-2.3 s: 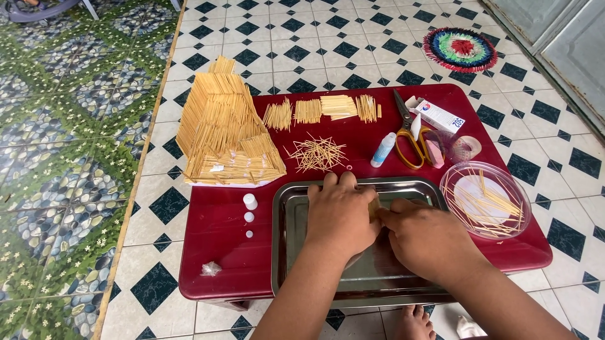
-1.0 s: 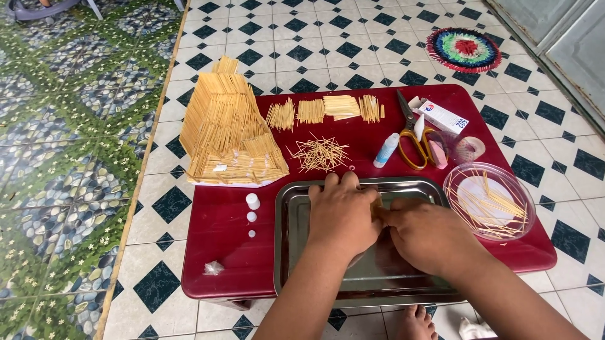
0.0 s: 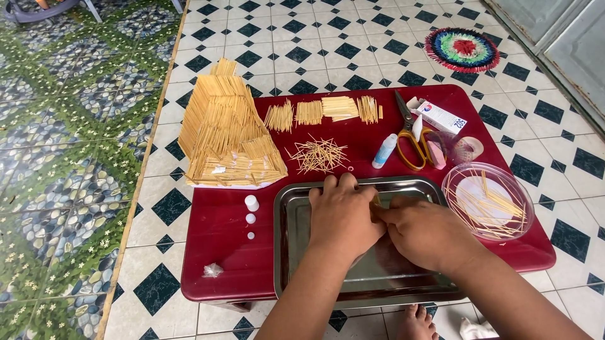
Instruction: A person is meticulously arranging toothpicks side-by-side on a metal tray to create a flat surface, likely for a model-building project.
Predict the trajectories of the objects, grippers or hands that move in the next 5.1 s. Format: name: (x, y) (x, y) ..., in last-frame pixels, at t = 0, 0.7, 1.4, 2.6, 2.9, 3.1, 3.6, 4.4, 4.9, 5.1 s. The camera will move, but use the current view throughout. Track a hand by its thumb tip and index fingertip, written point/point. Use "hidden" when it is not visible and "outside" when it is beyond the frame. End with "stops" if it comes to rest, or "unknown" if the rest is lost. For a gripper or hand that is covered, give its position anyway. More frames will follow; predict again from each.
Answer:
small flat panel of taped toothpicks: (375, 206) (364, 209) (355, 210) (358, 208) (359, 207) (361, 204) stops
left hand: (377, 219)/(370, 198) (357, 224)/(358, 201) (338, 220)/(340, 196) (339, 222)/(346, 199) (343, 228)/(352, 207) (345, 228)/(355, 216) (350, 230)/(360, 212) (358, 238)/(355, 220) (359, 243)/(355, 228) (356, 239)/(356, 223)
right hand: (394, 224)/(377, 221) (388, 228)/(375, 220) (377, 234)/(372, 210) (392, 236)/(375, 205) (379, 231)/(372, 206) (381, 233)/(367, 213) (379, 237)/(365, 224) (382, 225)/(378, 226) (392, 230)/(375, 215) (389, 227)/(370, 216)

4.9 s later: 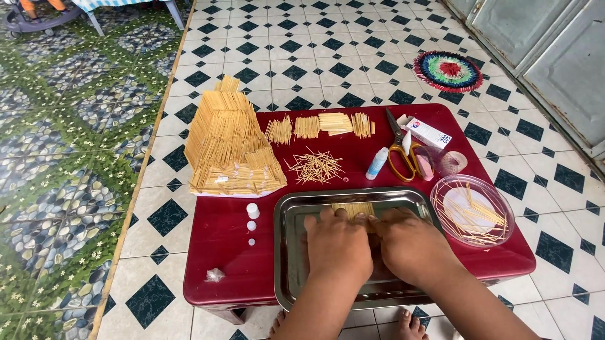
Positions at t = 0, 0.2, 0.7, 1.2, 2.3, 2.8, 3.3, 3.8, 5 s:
small flat panel of taped toothpicks: (355, 212) (355, 211) (354, 212) (355, 212) (351, 210) (353, 213) (351, 215) (347, 225) (352, 222)
left hand: (354, 251)/(350, 237) (351, 247)/(351, 231) (362, 223)/(358, 225) (364, 221)/(356, 230) (357, 250)/(351, 235) (358, 250)/(353, 233) (353, 252)/(349, 229) (323, 230)/(327, 210) (339, 250)/(351, 217)
right hand: (385, 239)/(369, 225) (383, 235)/(364, 225) (392, 233)/(378, 241) (389, 232)/(372, 234) (368, 229)/(373, 235) (383, 241)/(371, 229) (383, 240)/(367, 233) (382, 243)/(369, 227) (382, 217)/(373, 213)

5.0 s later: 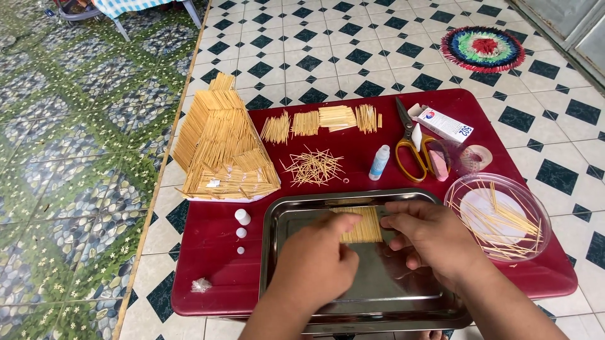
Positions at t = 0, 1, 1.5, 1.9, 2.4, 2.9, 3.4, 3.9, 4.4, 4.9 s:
left hand: (342, 256)/(356, 220) (346, 259)/(353, 231) (346, 258)/(352, 229) (323, 237)/(337, 215) (320, 240)/(321, 222) (317, 235)/(321, 218) (318, 238)/(321, 219) (321, 241)/(321, 217) (320, 242)/(321, 216) (319, 249)/(322, 214)
right hand: (392, 219)/(384, 214) (388, 217)/(382, 216) (384, 216)/(374, 218) (366, 220)/(368, 232) (363, 217)/(364, 228) (362, 218)/(357, 219) (357, 227)/(359, 231) (360, 226)/(361, 232) (368, 223)/(368, 230) (370, 223)/(369, 228)

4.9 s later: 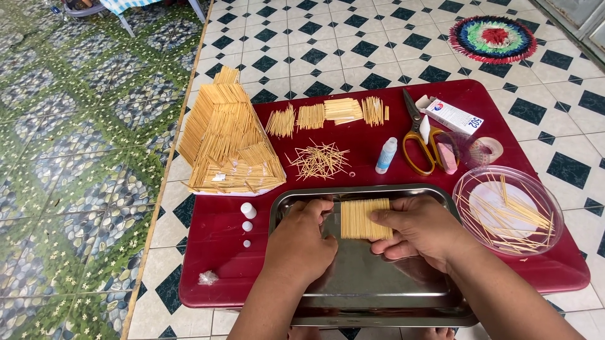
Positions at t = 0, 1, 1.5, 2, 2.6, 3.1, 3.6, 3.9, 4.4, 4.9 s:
small flat panel of taped toothpicks: (366, 219) (370, 218) (376, 217) (382, 217) (387, 213) (391, 212) (393, 212) (396, 212) stops
left hand: (324, 243)/(327, 208) (326, 242)/(327, 206) (326, 241)/(327, 206) (333, 242)/(334, 204) (345, 233)/(348, 205) (354, 229)/(356, 203) (356, 225)/(358, 206) (356, 226)/(358, 207) (355, 223)/(360, 206) (360, 223)/(361, 205)
right hand: (375, 217)/(374, 223) (381, 217)/(380, 223) (388, 217)/(386, 222) (394, 215)/(391, 218) (399, 210)/(396, 213) (403, 208)/(400, 211) (406, 208)/(401, 210) stops

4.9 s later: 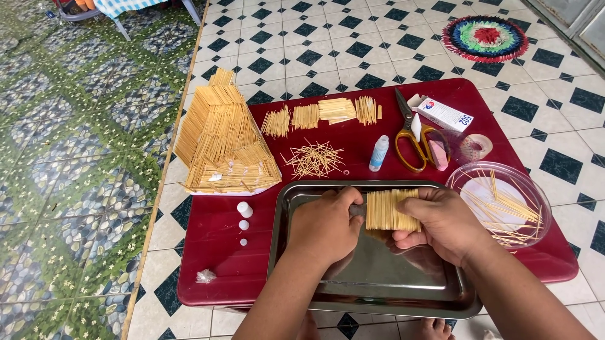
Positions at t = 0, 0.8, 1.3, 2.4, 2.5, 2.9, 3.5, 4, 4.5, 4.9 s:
small flat panel of taped toothpicks: (392, 210) (394, 210) (408, 210) (381, 212) (380, 211) (374, 217) (369, 218) stops
left hand: (355, 221)/(356, 204) (355, 217)/(357, 206) (355, 209)/(367, 206) (344, 207)/(364, 210) (342, 207)/(356, 211) (342, 211)/(349, 216) (338, 213)/(336, 213) (338, 214)/(332, 212) (338, 216)/(334, 213) (334, 216)/(327, 213)
right hand: (402, 206)/(399, 207) (402, 206)/(400, 207) (409, 205)/(404, 205) (397, 208)/(386, 204) (395, 208)/(385, 205) (385, 213)/(381, 214) (381, 217)/(382, 225) (379, 219)/(383, 227) (383, 221)/(383, 227) (382, 223)/(386, 229)

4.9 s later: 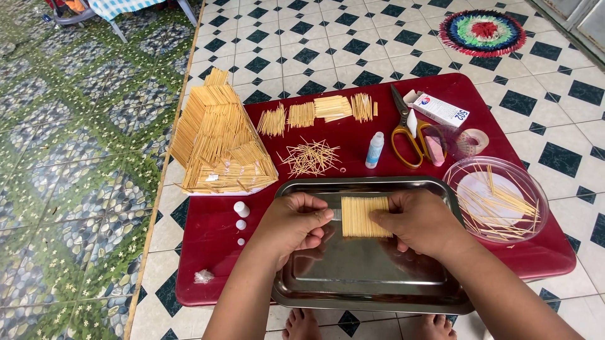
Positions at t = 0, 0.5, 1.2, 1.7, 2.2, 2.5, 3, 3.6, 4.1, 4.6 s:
small flat panel of taped toothpicks: (366, 216) (363, 220) (352, 220) stops
left hand: (331, 213)/(325, 210) (324, 215)/(325, 209) (326, 215)/(326, 206) (338, 214)/(338, 203) (343, 216)/(337, 207) (344, 218)/(341, 206) (338, 218)/(340, 205) (344, 225)/(344, 208) (327, 224)/(335, 214) (332, 240)/(326, 242)
right hand: (379, 219)/(383, 225) (377, 219)/(373, 206) (346, 231)/(346, 215) (347, 233)/(349, 216) (346, 234)/(350, 223) (346, 233)/(351, 222) (347, 233)/(350, 218) (354, 236)/(348, 214) (347, 234)/(346, 214) (348, 238)/(346, 213)

